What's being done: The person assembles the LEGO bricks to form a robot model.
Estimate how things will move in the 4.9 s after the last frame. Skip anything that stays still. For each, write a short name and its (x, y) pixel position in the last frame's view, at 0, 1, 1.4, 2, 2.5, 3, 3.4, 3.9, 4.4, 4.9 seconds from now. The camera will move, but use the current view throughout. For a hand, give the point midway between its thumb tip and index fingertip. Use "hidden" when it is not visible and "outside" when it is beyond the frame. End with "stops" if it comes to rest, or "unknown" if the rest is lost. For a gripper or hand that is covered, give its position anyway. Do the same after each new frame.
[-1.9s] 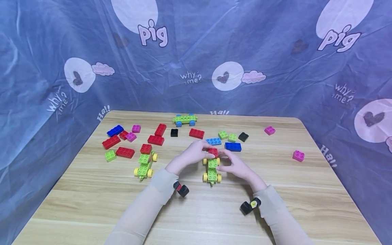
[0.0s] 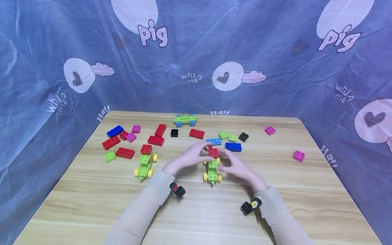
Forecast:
green toy car with yellow wheels and red brick: (213, 166) (213, 166) (213, 166) (220, 165) (238, 163) (250, 162) (257, 161) stops
left hand: (218, 152) (214, 169) (214, 169) (221, 168) (235, 165) (248, 164) (254, 164) (255, 163) (253, 163) (248, 168)
right hand: (220, 160) (217, 158) (216, 159) (224, 158) (243, 156) (256, 154) (263, 154) stops

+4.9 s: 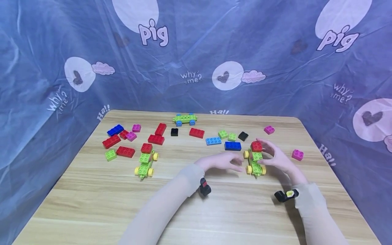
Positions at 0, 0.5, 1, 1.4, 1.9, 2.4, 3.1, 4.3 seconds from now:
light blue 2x4 plate: (213, 141) (213, 141) (214, 141) (214, 141) (214, 141) (211, 144) (209, 145) (206, 155)
left hand: (248, 167) (228, 151) (217, 144) (217, 144) (214, 143) (212, 144) (211, 146) (209, 156)
right hand: (263, 151) (263, 151) (262, 151) (262, 152) (262, 152) (263, 151) (267, 144) (221, 155)

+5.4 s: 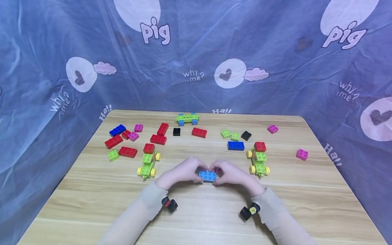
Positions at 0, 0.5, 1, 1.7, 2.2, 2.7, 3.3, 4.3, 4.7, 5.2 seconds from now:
left hand: (210, 178) (205, 182) stops
right hand: (215, 180) (213, 184) (212, 184) (212, 181) (212, 156) (207, 140) (204, 132) (202, 132) stops

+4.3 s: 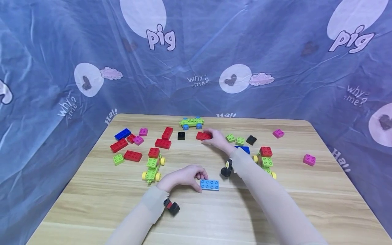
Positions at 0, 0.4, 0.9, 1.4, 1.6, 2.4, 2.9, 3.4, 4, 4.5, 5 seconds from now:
red 2x4 brick: (204, 136) (205, 136) (205, 138) (204, 145) (206, 151) (218, 172) (219, 180) stops
right hand: (206, 136) (206, 137) (207, 138) (206, 146) (207, 152) (220, 175) (220, 184) (220, 186) (218, 185) stops

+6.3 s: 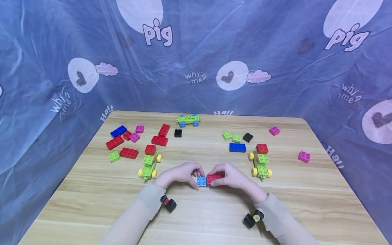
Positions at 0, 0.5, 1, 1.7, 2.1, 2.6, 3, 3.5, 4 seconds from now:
left hand: (204, 185) (204, 185) (204, 185) (204, 185) (204, 172) (179, 147) (153, 139) (141, 145) (138, 152)

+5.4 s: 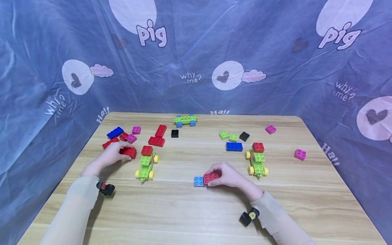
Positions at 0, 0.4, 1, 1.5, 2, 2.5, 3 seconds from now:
red 2x4 brick: (128, 152) (128, 146) (134, 135) (155, 143) (183, 161) (192, 172) (195, 177)
left hand: (134, 153) (135, 147) (141, 135) (164, 143) (191, 163) (201, 176) (203, 182)

